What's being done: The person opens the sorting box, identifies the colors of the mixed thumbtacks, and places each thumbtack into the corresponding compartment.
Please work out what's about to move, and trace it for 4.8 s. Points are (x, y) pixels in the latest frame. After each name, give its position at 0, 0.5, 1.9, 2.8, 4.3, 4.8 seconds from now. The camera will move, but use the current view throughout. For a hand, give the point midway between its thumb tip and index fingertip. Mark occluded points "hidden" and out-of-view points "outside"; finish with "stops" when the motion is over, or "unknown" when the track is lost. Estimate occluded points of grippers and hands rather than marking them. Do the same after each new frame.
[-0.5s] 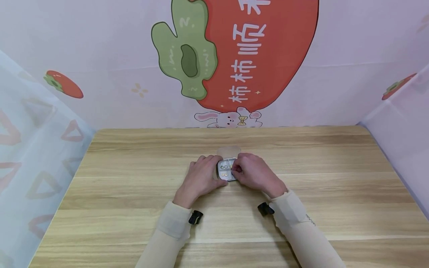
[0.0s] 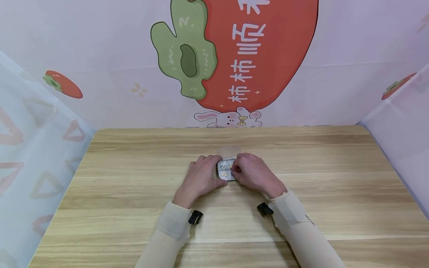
right hand: (230, 174) (230, 174) (247, 164) (254, 165) (252, 166) (246, 165)

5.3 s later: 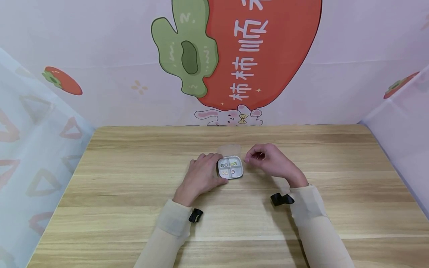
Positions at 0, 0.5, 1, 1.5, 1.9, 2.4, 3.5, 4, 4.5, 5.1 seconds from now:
dark purple thumbtack: (245, 161) (244, 159) (246, 156) (249, 153) (248, 154) (240, 160) (237, 166) (235, 168) stops
right hand: (244, 162) (243, 160) (245, 156) (248, 155) (246, 155) (239, 160) (235, 168) (233, 170) stops

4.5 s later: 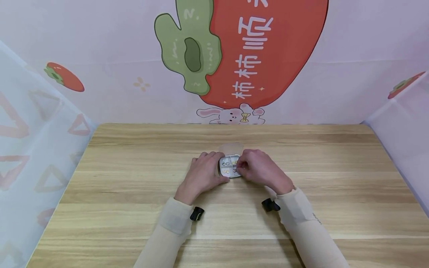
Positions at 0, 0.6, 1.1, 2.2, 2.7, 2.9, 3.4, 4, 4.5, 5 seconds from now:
right hand: (234, 170) (234, 170) (233, 170) (244, 162) (246, 150) (243, 147) (241, 147) (240, 147) (237, 153) (236, 159)

